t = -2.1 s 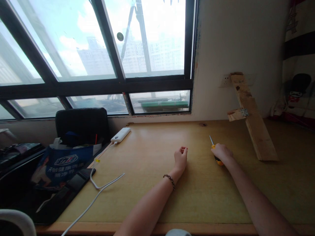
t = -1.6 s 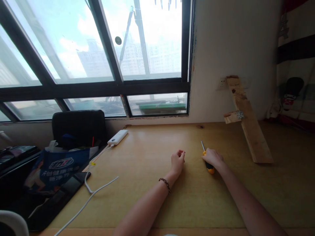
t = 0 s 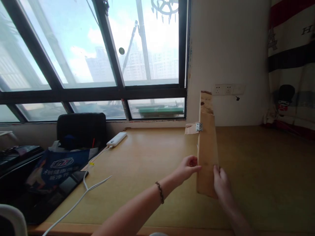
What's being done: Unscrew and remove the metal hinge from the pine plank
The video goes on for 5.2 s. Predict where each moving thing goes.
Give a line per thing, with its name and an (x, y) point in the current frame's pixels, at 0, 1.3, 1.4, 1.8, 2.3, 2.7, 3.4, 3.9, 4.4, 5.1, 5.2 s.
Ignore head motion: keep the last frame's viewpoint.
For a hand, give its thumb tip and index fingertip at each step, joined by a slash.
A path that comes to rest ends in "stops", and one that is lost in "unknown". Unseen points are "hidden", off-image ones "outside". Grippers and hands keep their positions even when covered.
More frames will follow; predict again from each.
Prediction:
yellow and black screwdriver: (202, 162) (202, 162) (202, 162) (200, 160) (200, 138) (190, 127) (187, 126) (186, 127) (183, 126) stops
long pine plank: (208, 144) (177, 159) (178, 159) (180, 159) stops
small wood block: (191, 129) (163, 148) (163, 148) (165, 148) (166, 146) (168, 146) (165, 142) stops
metal hinge: (199, 127) (171, 144) (171, 144) stops
left hand: (204, 168)/(202, 163) (177, 178)/(176, 175) (177, 178)/(176, 176) (171, 163)/(169, 166) (170, 152)/(165, 137) (169, 150)/(166, 138) (169, 145)/(164, 139) (171, 148)/(172, 143) (170, 142)/(172, 143) stops
right hand: (216, 165)/(212, 170) (189, 172)/(187, 178) (189, 172)/(188, 177) (198, 164)/(201, 159) (197, 135)/(204, 131) (193, 116)/(196, 116) (183, 122)/(187, 125) (182, 124)/(186, 126) (179, 125)/(184, 122) (177, 126)/(181, 123) (177, 125)/(182, 123)

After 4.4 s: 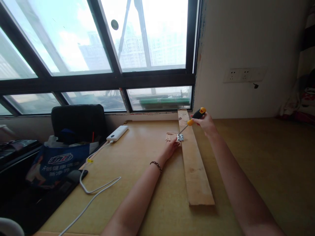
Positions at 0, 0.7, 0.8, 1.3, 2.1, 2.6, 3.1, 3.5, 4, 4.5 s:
left hand: (178, 137)/(180, 137) (178, 140)/(179, 139) (178, 140)/(179, 139) (179, 140)/(181, 142) (178, 139)/(179, 146) (178, 139)/(179, 144) (178, 140)/(180, 144) (178, 140)/(181, 144) (178, 140)/(181, 142) (178, 139)/(180, 141)
right hand: (191, 118)/(197, 114) (189, 119)/(194, 115) (188, 118)/(195, 115) (195, 113)/(202, 111) (188, 119)/(196, 114) (188, 120)/(195, 116) (187, 123)/(192, 118) (186, 120)/(193, 117) (187, 120)/(191, 112) (188, 115)/(196, 116)

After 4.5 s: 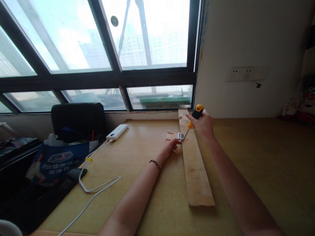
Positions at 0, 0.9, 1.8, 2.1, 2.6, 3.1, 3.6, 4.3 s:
yellow and black screwdriver: (194, 119) (204, 146) (200, 137) stops
left hand: (178, 139)/(180, 140) (178, 139)/(180, 140) (179, 139)/(180, 141) (179, 139)/(180, 140) (176, 137)/(179, 139) (164, 133)/(163, 133) (179, 134)/(178, 132) (180, 136)/(179, 134)
right hand: (189, 115)/(197, 115) (197, 138)/(202, 136) (179, 144)/(180, 128) (179, 142)/(180, 130) stops

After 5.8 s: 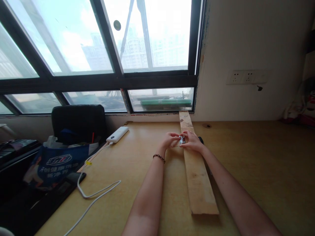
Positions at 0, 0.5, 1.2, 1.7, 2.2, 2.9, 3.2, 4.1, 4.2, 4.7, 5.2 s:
left hand: (181, 138)/(181, 137) (171, 125)/(171, 124) (181, 145)/(182, 142) stops

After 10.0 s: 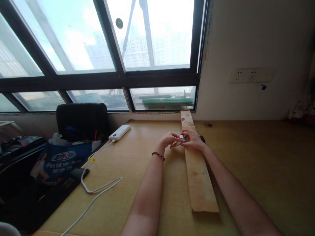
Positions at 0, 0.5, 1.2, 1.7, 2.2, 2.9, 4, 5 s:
small metal screws: hidden hidden (173, 127) hidden hidden hidden hidden (160, 148)
left hand: (182, 141)/(181, 141) (182, 143)/(181, 143) (173, 128)/(172, 128) (149, 141)/(149, 144) (153, 144)/(154, 140) (159, 145)/(160, 143) (168, 146)/(169, 146) (182, 144)/(183, 141)
right hand: (182, 145)/(181, 134) (182, 145)/(180, 139) (182, 145)/(181, 139) (182, 145)/(181, 140) (182, 146)/(181, 140) (181, 145)/(181, 139) (182, 145)/(181, 136) (199, 132)/(202, 132)

